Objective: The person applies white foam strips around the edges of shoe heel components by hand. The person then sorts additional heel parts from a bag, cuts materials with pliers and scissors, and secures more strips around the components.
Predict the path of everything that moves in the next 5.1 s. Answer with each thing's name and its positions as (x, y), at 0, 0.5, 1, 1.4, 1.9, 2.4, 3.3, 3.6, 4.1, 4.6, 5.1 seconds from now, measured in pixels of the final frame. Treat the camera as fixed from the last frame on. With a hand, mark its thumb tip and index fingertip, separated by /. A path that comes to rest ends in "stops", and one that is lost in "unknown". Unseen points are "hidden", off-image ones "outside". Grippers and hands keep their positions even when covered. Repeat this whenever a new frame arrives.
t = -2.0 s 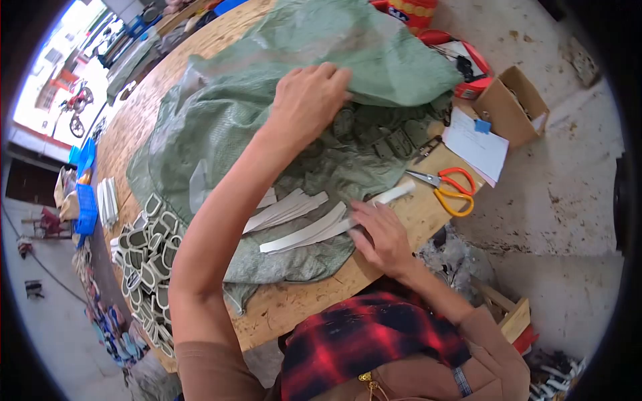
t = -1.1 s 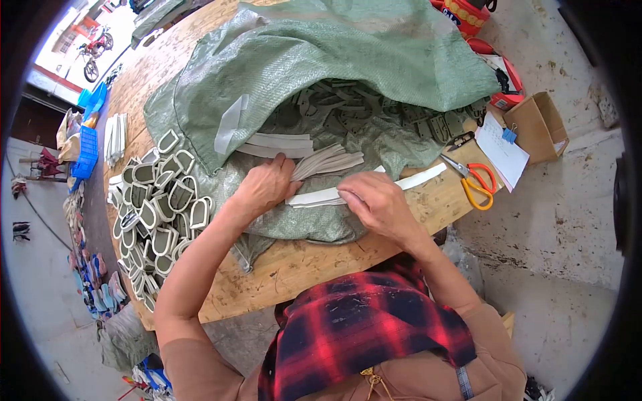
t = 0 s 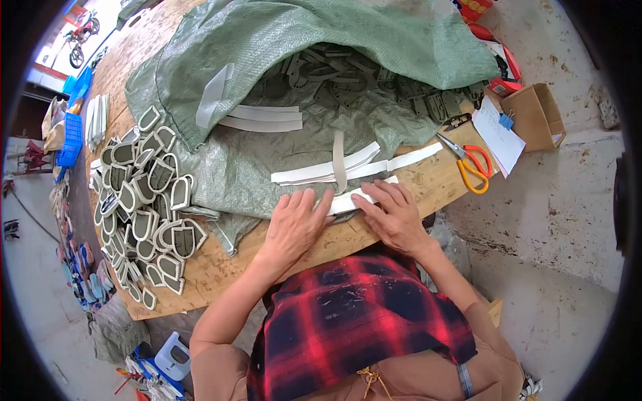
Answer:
bundle of white foam strips: (343, 203) (335, 209) (347, 222) (342, 234) (334, 237) stops
bundle of white foam strips: (326, 171) (326, 171) (326, 171) (326, 171) (313, 173) (320, 189) (318, 204) stops
small bunch of white foam strips: (263, 118) (263, 118) (263, 118) (263, 118) (263, 118) (263, 118) (257, 119) (265, 118) (288, 147) (324, 206) (319, 175)
left hand: (328, 219)/(329, 192) (316, 217)/(320, 196) (336, 234)/(330, 204) (326, 249)/(326, 220) (310, 184)/(300, 160) (313, 206)/(298, 191) (269, 157)/(261, 139) (259, 141)/(255, 115) (261, 152)/(259, 136) (276, 220)/(273, 196) (294, 198)/(298, 164)
right hand: (370, 216)/(359, 195) (345, 217)/(335, 194) (368, 229)/(371, 210) (369, 238)/(367, 210) (341, 182)/(332, 165) (333, 186)/(335, 176) (277, 129)/(284, 107) (267, 129)/(281, 116) (297, 155)/(309, 158) (356, 215)/(363, 215) (330, 180)/(338, 184)

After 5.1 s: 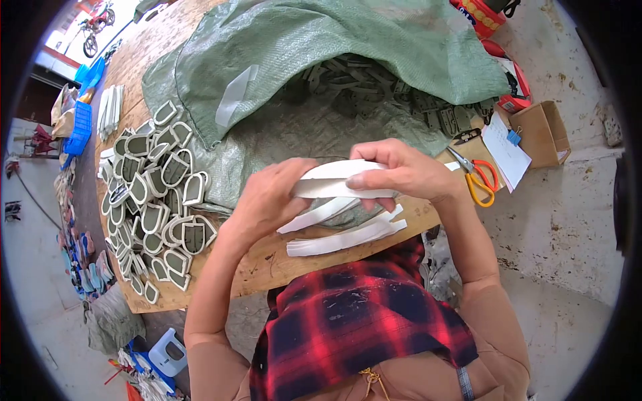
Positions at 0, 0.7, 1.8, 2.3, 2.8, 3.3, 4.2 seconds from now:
green woven sack: (311, 58) (311, 58) (359, 24) (347, 32) (348, 43) stops
small bunch of white foam strips: (336, 180) (342, 230) stops
handful of olive heel pieces: hidden hidden (453, 106) (431, 93) stops
left hand: (312, 201)/(318, 168) (292, 258)/(280, 225) outside (416, 6)/outside (420, 136)/(426, 117) (406, 156)/(409, 142) (405, 153)/(407, 141)
right hand: (351, 185)/(357, 190) (405, 212)/(405, 211) (487, 104)/(491, 97) (418, 119)/(431, 75) (422, 115)/(430, 81) (415, 115)/(426, 80) (426, 116)/(441, 77)

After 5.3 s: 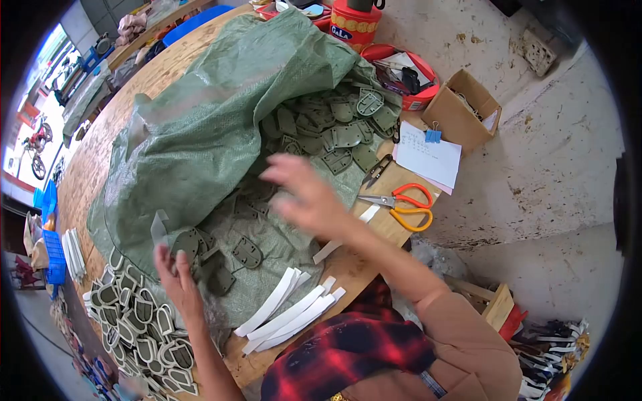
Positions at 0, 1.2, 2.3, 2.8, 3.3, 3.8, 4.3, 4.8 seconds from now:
handful of olive heel pieces: (343, 148) (353, 137) (341, 169) (215, 264) (222, 262) (222, 262) hidden hidden
handful of olive heel pieces: hidden hidden hidden (360, 168) (350, 164) (284, 215) (218, 267) (213, 272)
left hand: (177, 254)/(161, 244) (344, 169)/(338, 143) (327, 188)/(328, 146) (187, 298)/(179, 263) (261, 253)/(257, 226) (297, 248)/(272, 203) (226, 269)/(191, 245) (246, 241)/(229, 217)
right hand: (280, 206)/(272, 175) (349, 142)/(361, 122) (338, 171)/(338, 158) (300, 221)/(297, 197) (328, 174)/(346, 156) (372, 151)/(368, 152) (329, 180)/(326, 172) (357, 127)/(374, 97)

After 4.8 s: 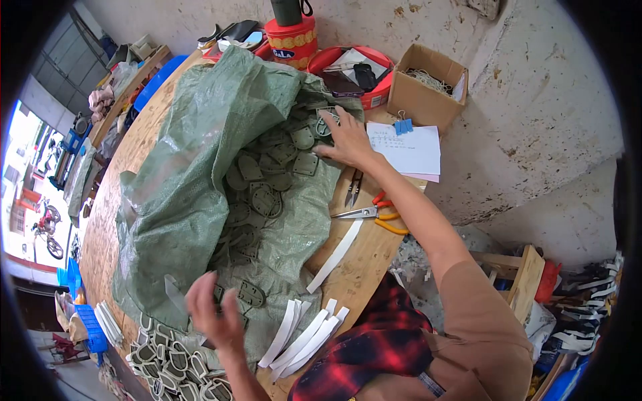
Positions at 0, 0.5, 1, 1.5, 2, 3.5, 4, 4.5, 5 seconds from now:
handful of olive heel pieces: (327, 122) (328, 122) (330, 115) (318, 124) (326, 124) (199, 275) (199, 307) hidden hidden
left hand: (234, 291)/(212, 275) (333, 189)/(321, 168) (331, 190)/(320, 172) (331, 191)/(320, 173) (331, 190)/(319, 174) (329, 203)/(320, 185) (318, 289)/(311, 273) (289, 323)/(289, 312) (334, 206)/(335, 203)
right hand: (319, 147)/(326, 111) (326, 156)/(321, 117) (328, 127)/(324, 106) (318, 152)/(319, 112) (329, 136)/(325, 110) (228, 267)/(200, 244) (222, 306)/(187, 293) (231, 303)/(218, 292) (371, 120)/(368, 119)

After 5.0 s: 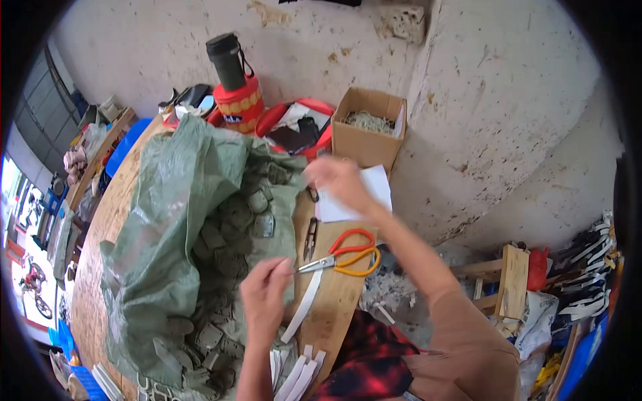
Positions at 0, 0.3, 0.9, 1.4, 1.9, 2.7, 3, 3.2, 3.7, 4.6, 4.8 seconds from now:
black thread snips: (310, 240) (312, 231) (300, 213) (305, 208) (317, 216) (310, 254) (305, 254) (311, 281) (305, 289) (293, 253) (297, 259)
pale rubber band: hidden hidden (374, 101) (373, 116) (325, 163) (310, 250) (300, 260) (313, 284) (297, 289) (291, 256) (295, 260)
left hand: (282, 266)/(285, 263) (317, 242)/(302, 232) (299, 220)/(303, 224) (302, 218)/(304, 215) (314, 228)/(315, 220) (307, 262)/(307, 260) (298, 264)/(298, 261) (310, 292)/(313, 289) (296, 293)/(296, 287) (289, 264)/(290, 256) (290, 266)/(291, 258)
right hand: (308, 180)/(307, 178) (366, 114)/(365, 111) (382, 87)/(381, 89) (373, 100)/(375, 100) (334, 153)/(335, 156) (306, 235)/(313, 240) (312, 255)/(314, 256) (306, 264)/(309, 264) (303, 278)/(303, 277) (301, 247)/(294, 237) (303, 246)/(295, 241)

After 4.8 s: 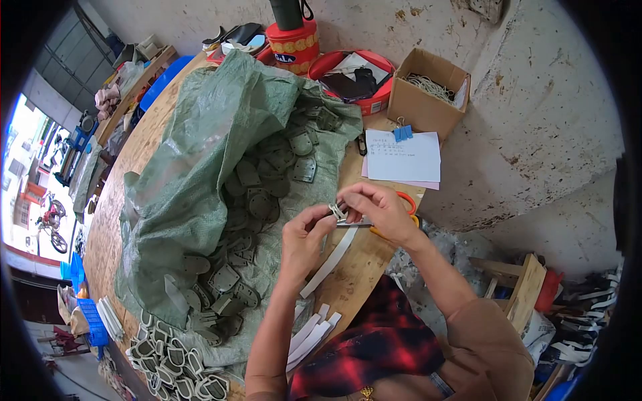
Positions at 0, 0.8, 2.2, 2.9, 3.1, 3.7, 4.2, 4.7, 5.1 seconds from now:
black thread snips: (338, 212) (336, 227) (374, 146) stops
pale rubber band: (337, 212) (346, 225) (376, 146) stops
black smartphone: (341, 85) (341, 85) (341, 85) (339, 82) (334, 81) (335, 85) (339, 74) (343, 154) (353, 162)
left hand: (329, 217)/(331, 209) (335, 223)/(321, 198) (313, 202)/(309, 196) (313, 201)/(309, 195) (312, 201)/(309, 195) (312, 200)/(309, 194) (311, 200)/(308, 194) (319, 204)/(317, 199) (318, 202)/(314, 197)
right hand: (349, 198)/(340, 192) (353, 211)/(350, 215) (376, 149)/(375, 143) (342, 92)/(355, 75) (332, 91)/(348, 76) (322, 97)/(342, 80) (338, 93)/(348, 67) (350, 179)/(351, 141) (341, 92)/(346, 80)

